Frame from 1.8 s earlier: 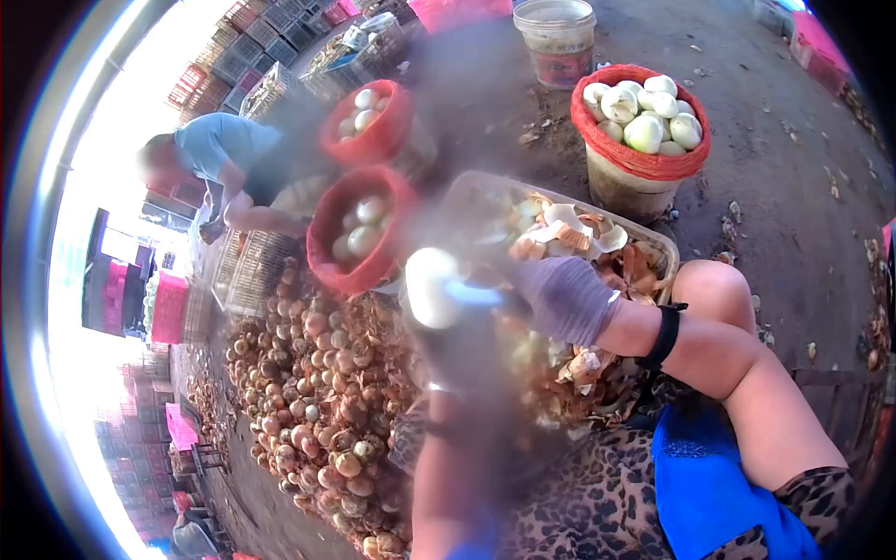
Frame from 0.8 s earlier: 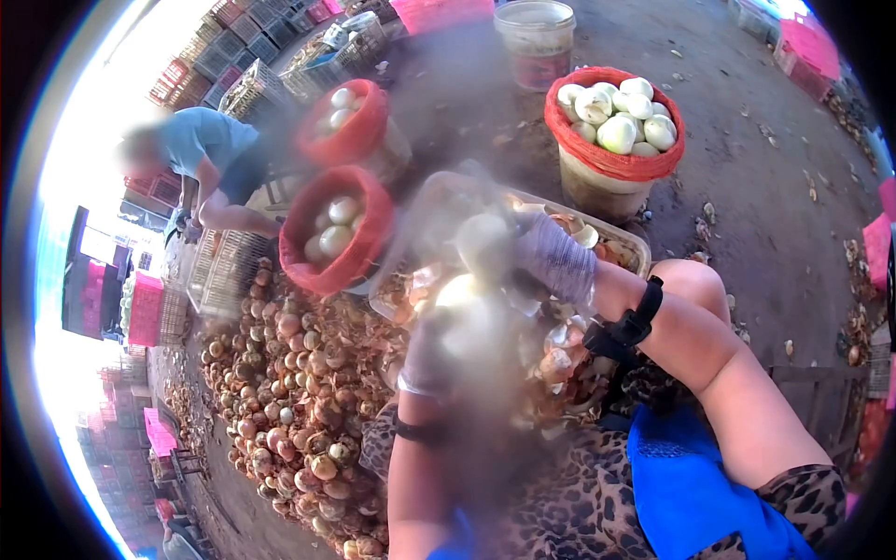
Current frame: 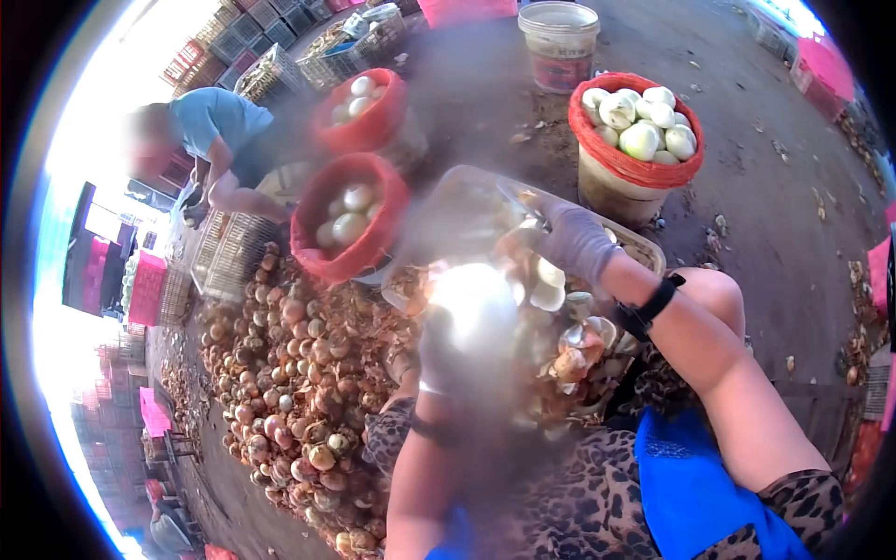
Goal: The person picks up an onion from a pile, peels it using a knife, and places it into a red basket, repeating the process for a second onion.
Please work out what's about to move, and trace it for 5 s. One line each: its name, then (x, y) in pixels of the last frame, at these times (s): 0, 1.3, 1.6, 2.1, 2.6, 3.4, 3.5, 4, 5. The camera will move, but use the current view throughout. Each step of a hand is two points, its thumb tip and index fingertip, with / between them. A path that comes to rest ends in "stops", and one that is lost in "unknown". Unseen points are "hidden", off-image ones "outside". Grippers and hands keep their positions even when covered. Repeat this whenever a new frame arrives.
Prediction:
small knife: (524, 207) (511, 308) (516, 314) (517, 335) (501, 292) (489, 302) (483, 297) (484, 290) (479, 267)
white double-lobed onion: (472, 301) (471, 302) (478, 311) (480, 330) (469, 314) (453, 301) (445, 296) (424, 290) (428, 274)
left hand: (431, 306)/(482, 275) (435, 298)/(470, 274) (434, 288)/(481, 278) (434, 306)/(484, 297) (423, 298)/(473, 280) (407, 285)/(455, 266) (395, 283)/(450, 260) (382, 276)/(438, 245) (384, 266)/(436, 234)
right hand: (517, 241)/(515, 215) (524, 317)/(528, 317) (515, 319)/(513, 321) (522, 348)/(507, 346) (495, 309)/(503, 308) (527, 297)/(530, 300) (520, 287)/(523, 289) (500, 306)/(509, 306) (511, 288)/(512, 288)

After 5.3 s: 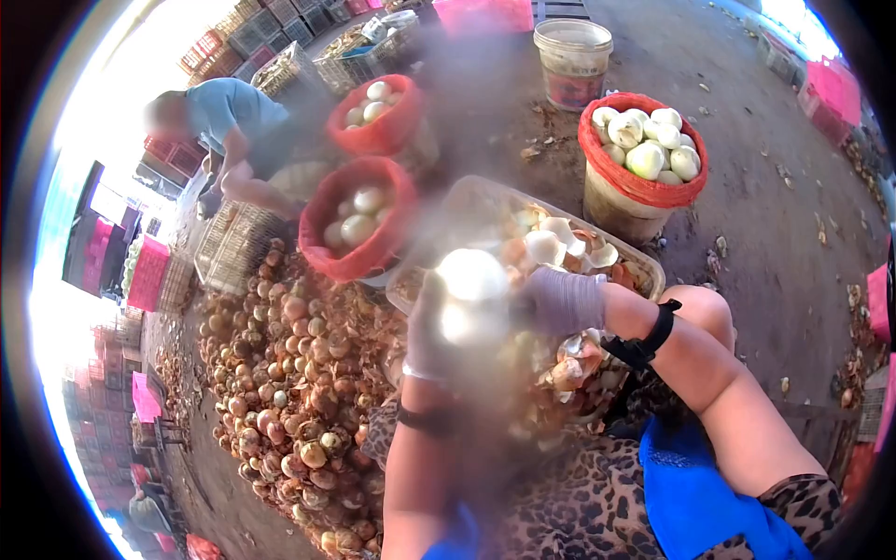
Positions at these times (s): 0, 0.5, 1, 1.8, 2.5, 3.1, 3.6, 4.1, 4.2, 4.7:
small knife: (510, 295) (484, 280) (496, 241) (520, 278) (478, 364) hidden hidden (477, 292) (477, 298) (493, 316)
white double-lobed onion: (472, 294) (454, 268) (429, 255) (334, 217) hidden hidden hidden hidden hidden hidden
onion: hidden hidden hidden hidden hidden (365, 505) (439, 308) (417, 270) (415, 280) (446, 315)
left hand: (418, 271)/(471, 258) (439, 260)/(455, 242) (386, 257)/(446, 229) (310, 430)/(321, 428) outside (338, 504)/(354, 484) (418, 325)/(446, 279) (424, 296)/(434, 249) (428, 309)/(429, 259) (403, 324)/(454, 285)
right hand: (524, 317)/(528, 315) (509, 292)/(507, 277) (522, 261)/(518, 256) (538, 291)/(537, 284) (495, 385)/(498, 376) (469, 458)/(463, 442) (469, 318)/(446, 266) (497, 308)/(497, 300) (501, 312)/(501, 306) (515, 298)/(520, 295)

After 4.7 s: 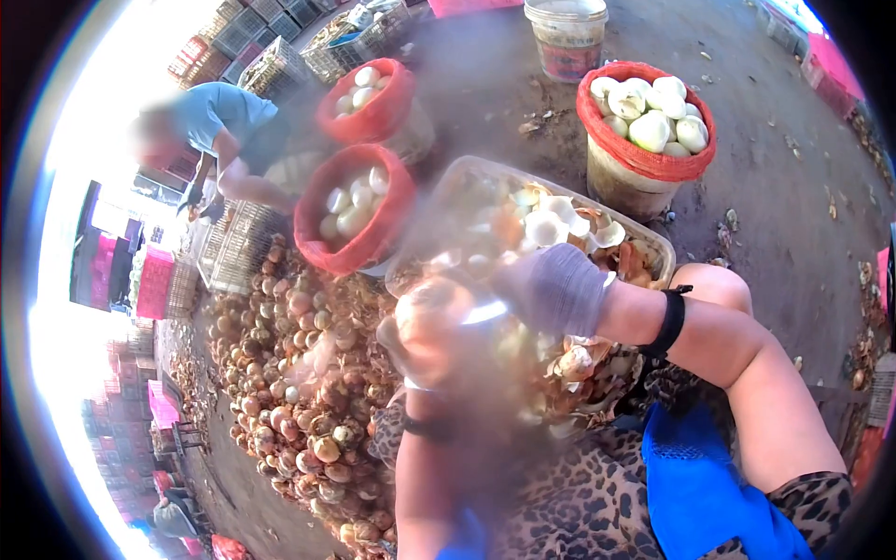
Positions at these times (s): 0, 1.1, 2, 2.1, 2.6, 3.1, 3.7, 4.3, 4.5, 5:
small knife: (490, 311) hidden hidden hidden (484, 306) (478, 313) (488, 297) (464, 306) (456, 298) (452, 243)
onion: (434, 319) (477, 310) (446, 293) (458, 286) (470, 291) (462, 299) (425, 287) (410, 284) (413, 283) (430, 272)
left hand: (388, 332)/(440, 286) (439, 298)/(486, 273) (396, 297)/(459, 257) (436, 289)/(477, 264) (488, 305)/(470, 260) (485, 308)/(456, 268) (441, 300)/(443, 258) (399, 309)/(433, 265) (429, 285)/(436, 266) (435, 278)/(454, 255)
right hand: (512, 291)/(518, 287) (500, 264)/(492, 254) (490, 306)/(469, 267) (502, 296)/(485, 255) (518, 298)/(500, 250) (517, 300)/(486, 258) (495, 326)/(486, 298) (492, 322)/(484, 268) (486, 305)/(480, 266) (477, 258)/(468, 233)

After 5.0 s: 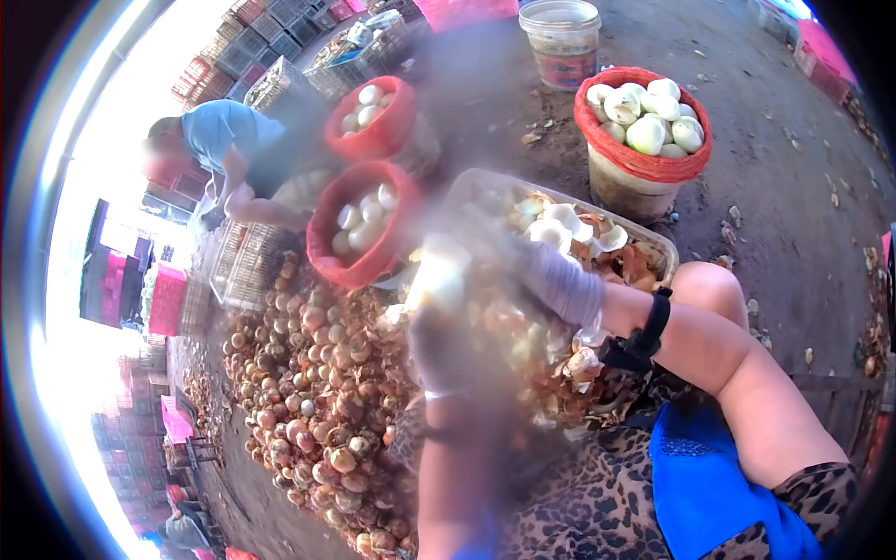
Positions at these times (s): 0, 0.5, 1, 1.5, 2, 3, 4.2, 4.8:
small knife: (459, 252) (492, 239) (520, 228) (502, 250) (484, 272) hidden (473, 287) (495, 270)
onion: (440, 279) (477, 278) (467, 292) (464, 296) (460, 303) (459, 312) (469, 318) (479, 294)
left hand: (445, 283)/(461, 263) (458, 286)/(508, 266) (441, 306)/(457, 266) (454, 310)/(451, 263) (463, 317)/(430, 271) (419, 325)/(450, 265) (477, 341)/(438, 256) (488, 298)/(479, 268)
right hand: (483, 265)/(474, 242) (505, 256)/(506, 253) (512, 254)/(507, 219) (518, 283)/(490, 250) (508, 287)/(473, 256) (490, 279)/(487, 271) (518, 317)/(484, 290) (519, 261)/(501, 232)

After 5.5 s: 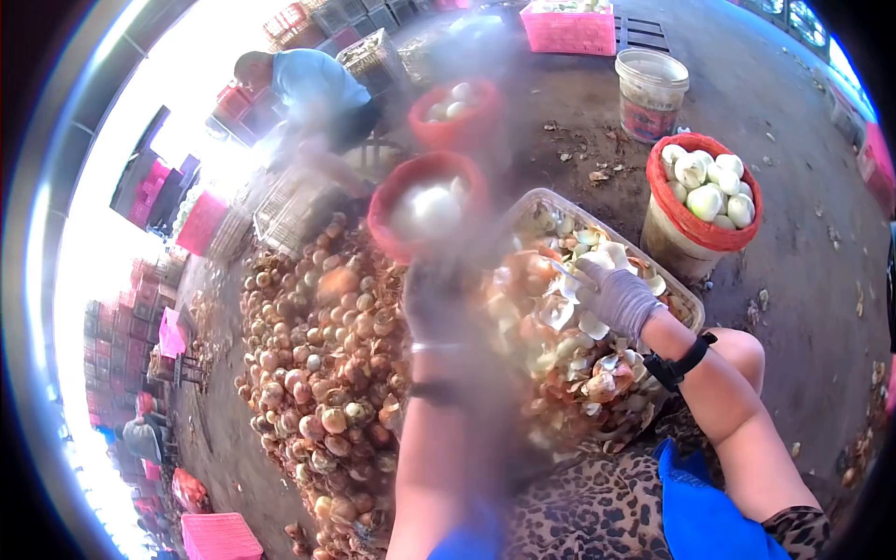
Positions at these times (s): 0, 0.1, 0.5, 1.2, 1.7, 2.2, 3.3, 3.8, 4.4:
small knife: (571, 273) (581, 280) (573, 309) (542, 344) (452, 353) hidden (559, 288) (545, 317) hidden
onion: hidden hidden hidden hidden (379, 369) (509, 282) (493, 297) (487, 293) (493, 331)
left hand: (452, 264)/(457, 255) (368, 288)/(386, 270) (330, 500)/(334, 494) (405, 435)/(399, 435) (353, 357)/(365, 346) (494, 275)/(516, 257) (509, 293)/(502, 277) (489, 296)/(495, 270) (462, 295)/(495, 281)
right hand: (581, 289)/(587, 274) (582, 290)/(588, 274) (568, 317)/(565, 298) (534, 357)/(533, 329) (458, 382)/(458, 355) (546, 287)/(542, 263) (564, 302)/(565, 294) (558, 320)/(563, 320) (568, 308)/(574, 306)

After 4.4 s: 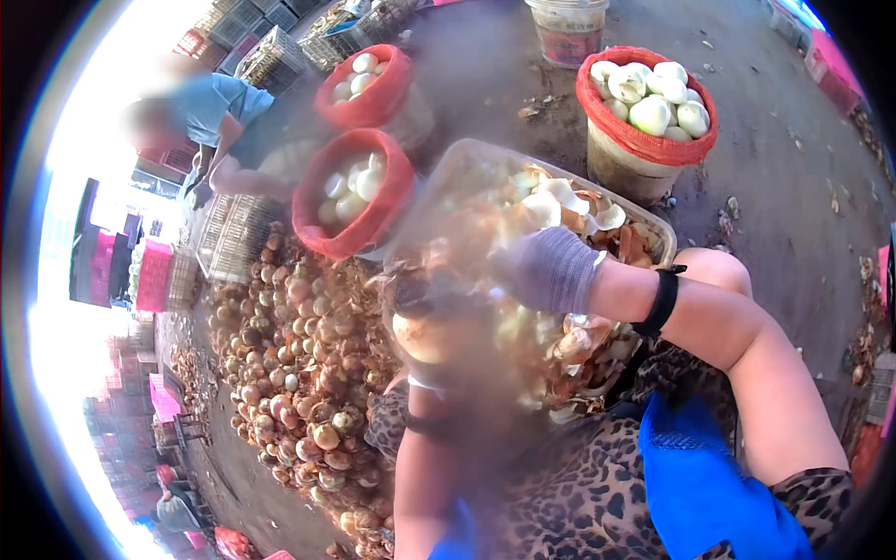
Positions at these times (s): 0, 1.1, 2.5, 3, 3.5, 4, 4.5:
small knife: hidden hidden (502, 263) (518, 204) (521, 199) (524, 194) (527, 189)
onion: (427, 325) (485, 286) (474, 275) (445, 286) (454, 272) (462, 262) (438, 277)
left hand: (381, 293)/(414, 267) (447, 276)/(488, 256) (484, 278)/(453, 247) (387, 266)/(426, 245) (397, 255)/(439, 230) (492, 266)/(452, 230) (393, 282)/(443, 244)
right hand: (512, 272)/(520, 267) (501, 257)/(484, 242) (501, 282)/(485, 248) (518, 271)/(505, 250) (487, 276)/(482, 285) (502, 273)/(505, 260) (532, 254)/(511, 236)

